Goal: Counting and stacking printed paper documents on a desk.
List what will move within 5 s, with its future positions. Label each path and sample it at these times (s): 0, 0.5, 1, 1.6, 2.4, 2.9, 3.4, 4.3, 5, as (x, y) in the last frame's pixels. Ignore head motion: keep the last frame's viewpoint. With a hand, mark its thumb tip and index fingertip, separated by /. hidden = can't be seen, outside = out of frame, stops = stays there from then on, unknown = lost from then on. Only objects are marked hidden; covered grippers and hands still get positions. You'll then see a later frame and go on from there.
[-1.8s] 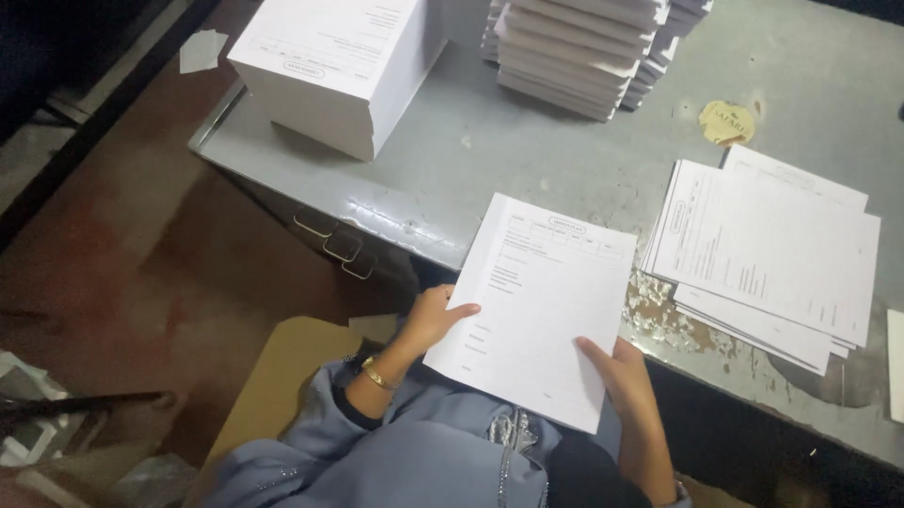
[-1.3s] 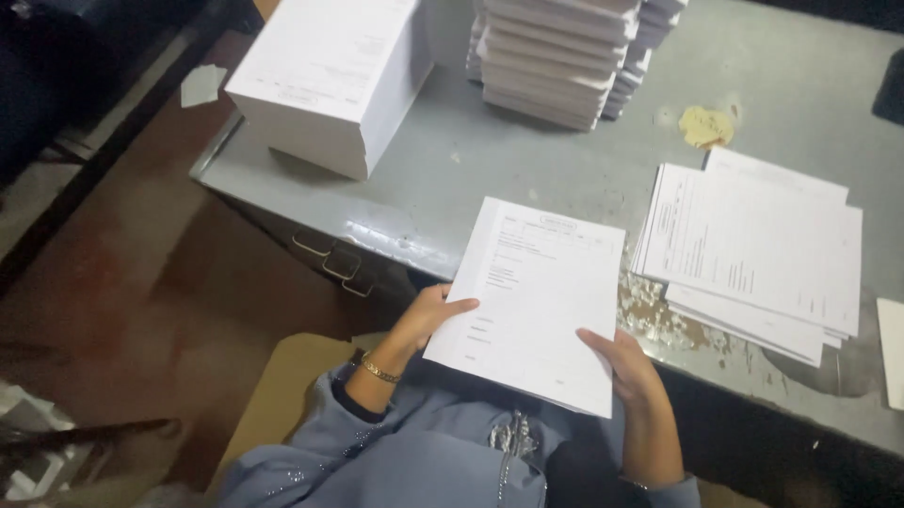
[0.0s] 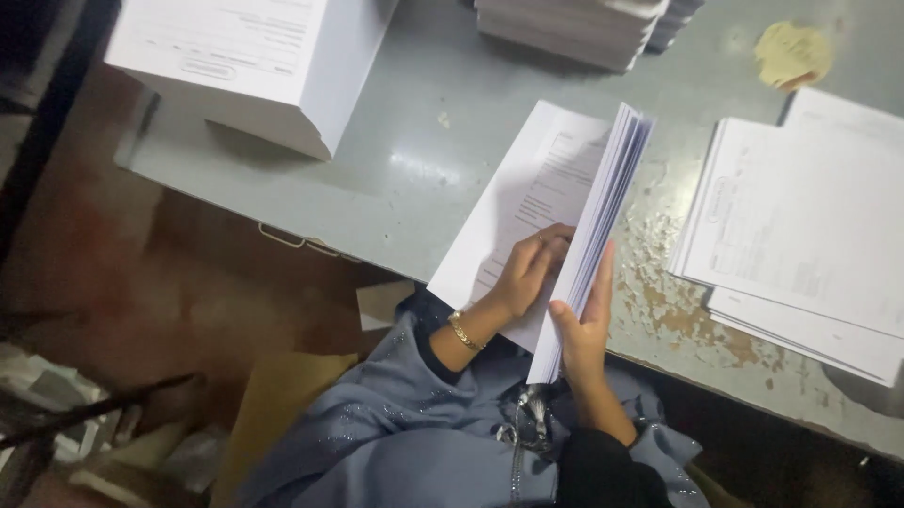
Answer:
stack of printed lesson plan forms: (565, 233) (567, 158) stops
left hand: (563, 234)/(589, 244) (571, 248)/(593, 231) (556, 234)/(586, 216) (559, 245)/(576, 219) (565, 241)/(581, 217) (568, 243)/(582, 220) (572, 251)/(583, 220) (563, 239)/(584, 216) (564, 245)/(586, 226)

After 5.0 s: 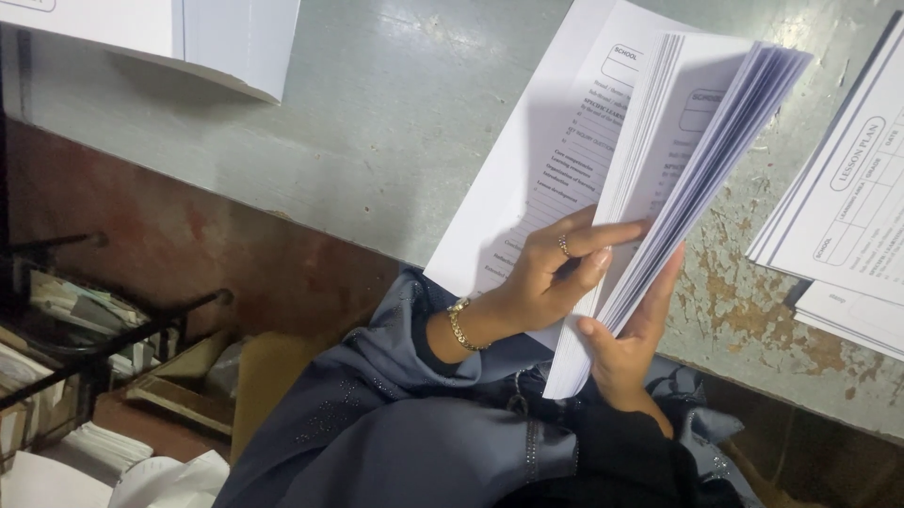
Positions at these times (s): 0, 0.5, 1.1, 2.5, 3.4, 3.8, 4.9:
stack of printed lesson plan forms: (638, 195) (637, 194) (639, 195) (629, 410) hidden hidden hidden
thin batch of printed forms: hidden hidden hidden hidden outside (627, 476) (846, 270)
left hand: (606, 258)/(643, 231) (619, 261)/(645, 203) (624, 268)/(649, 226) (617, 266)/(627, 197) outside (447, 418)/(427, 354) (525, 270)/(520, 205)
right hand: (578, 312)/(690, 248) (575, 311)/(692, 250) (576, 308)/(691, 246) (635, 329)/(694, 257) outside/(622, 491) outside (841, 401)/(873, 373)

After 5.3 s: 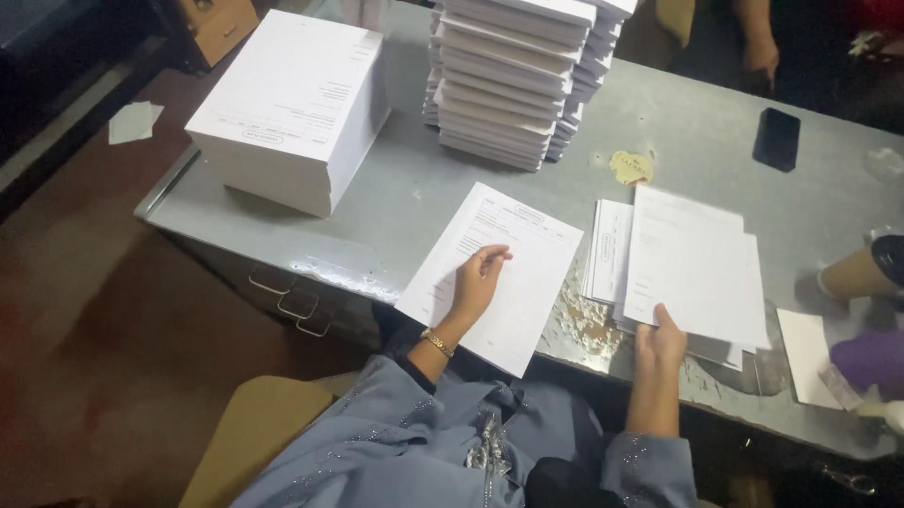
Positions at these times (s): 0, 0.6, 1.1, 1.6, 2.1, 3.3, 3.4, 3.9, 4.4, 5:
stack of printed lesson plan forms: (497, 279) (497, 279) (496, 197) (488, 135) (488, 195) (488, 208) stops
thin batch of printed forms: (686, 262) (597, 260) stops
left hand: (499, 258)/(506, 250) (501, 263)/(511, 256) (494, 258)/(501, 254) (494, 252)/(507, 249) (499, 254)/(507, 246) (491, 244)/(500, 226) (493, 245)/(501, 225) (491, 248)/(498, 229) (487, 252)/(493, 234) (495, 250)/(500, 231)
right hand: (662, 300)/(670, 301) (557, 371)/(530, 386) (553, 314)/(528, 298) (477, 302)/(514, 263) (482, 313)/(518, 273) (490, 327)/(526, 285) (492, 328)/(527, 286) (490, 325)/(525, 282) (487, 317)/(522, 275) (489, 326)/(523, 284)

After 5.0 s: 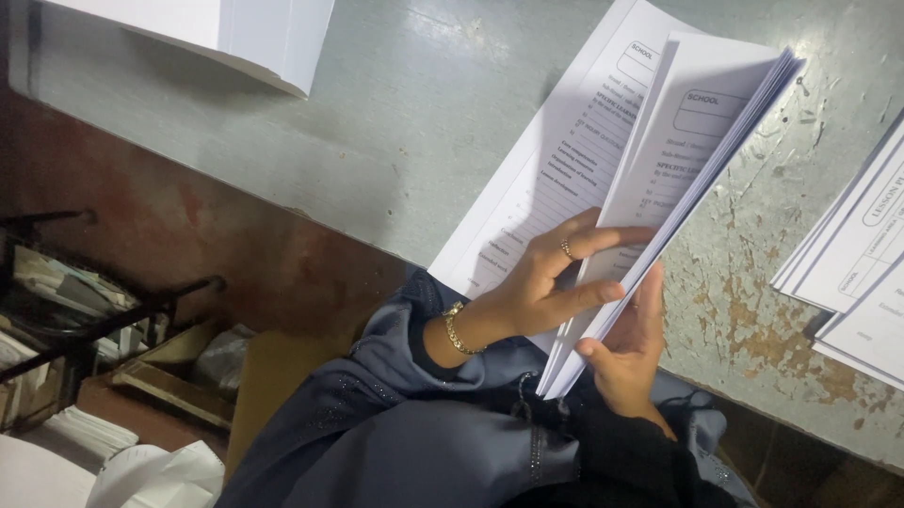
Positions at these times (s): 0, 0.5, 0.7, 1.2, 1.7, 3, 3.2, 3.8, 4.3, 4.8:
left hand: (626, 287)/(653, 232) (615, 276)/(637, 228) (604, 268)/(639, 239) (626, 282)/(645, 232) (624, 283)/(650, 227) (615, 264)/(643, 207) (599, 263)/(636, 234) (613, 263)/(641, 201) (628, 274)/(649, 223) (628, 280)/(649, 223)

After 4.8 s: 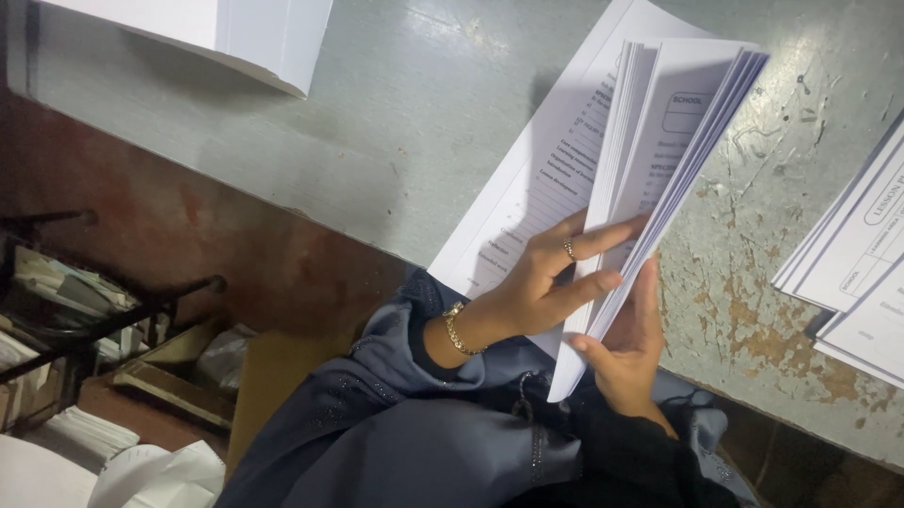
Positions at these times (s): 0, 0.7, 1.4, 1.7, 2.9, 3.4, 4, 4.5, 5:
stack of printed lesson plan forms: (633, 190) (629, 193) (693, 308) (604, 331) stops
left hand: (625, 279)/(647, 222) (628, 274)/(649, 217) (561, 332)/(597, 277) outside/(368, 499) (537, 324)/(503, 278) (569, 356)/(551, 310) (571, 315)/(574, 258) (358, 194)/(302, 152) (278, 21)/outside
right hand: (567, 334)/(661, 258) (567, 333)/(659, 260) (506, 452)/(649, 409) outside (719, 400)/(765, 381) (795, 409)/(822, 385) outside outside (574, 396)/(587, 379)

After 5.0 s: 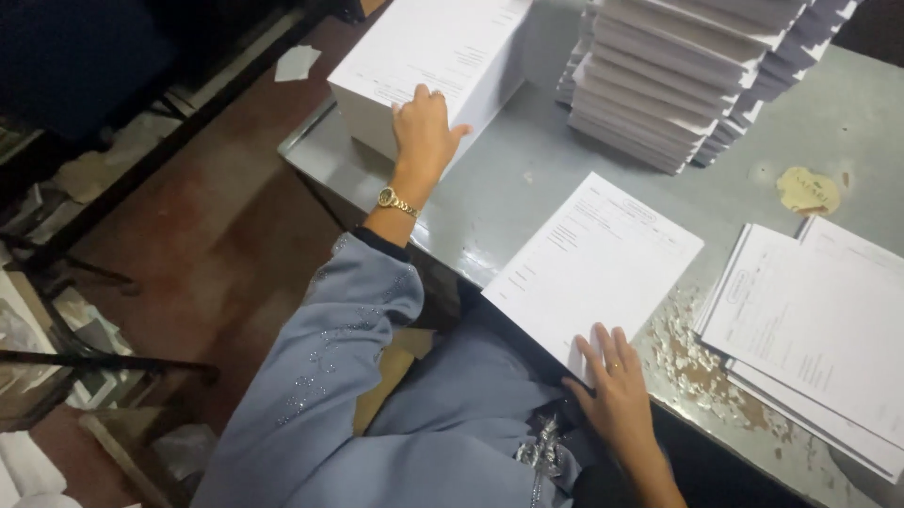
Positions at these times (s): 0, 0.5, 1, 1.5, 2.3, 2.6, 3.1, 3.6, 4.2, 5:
thin batch of printed forms: (816, 325) (816, 325) (816, 325) (816, 325) (816, 325) (852, 337) (848, 336) (846, 337) (840, 331) (833, 341)
left hand: (473, 127)/(438, 110) (456, 115)/(439, 111) (466, 122)/(442, 110) (568, 304)/(566, 262) (555, 367)/(572, 324) (554, 366)/(574, 323) (556, 364)/(574, 323) (556, 364)/(575, 322) (556, 364)/(572, 323) (551, 351)/(568, 322)
right hand: (567, 381)/(579, 342) (587, 373)/(581, 345) (615, 372)/(592, 349) (609, 360)/(594, 347) (727, 352)/(735, 334) (751, 347)/(755, 343) (765, 351)/(769, 348) (771, 347)/(774, 343) (769, 349)/(764, 340) (729, 349)/(670, 390)

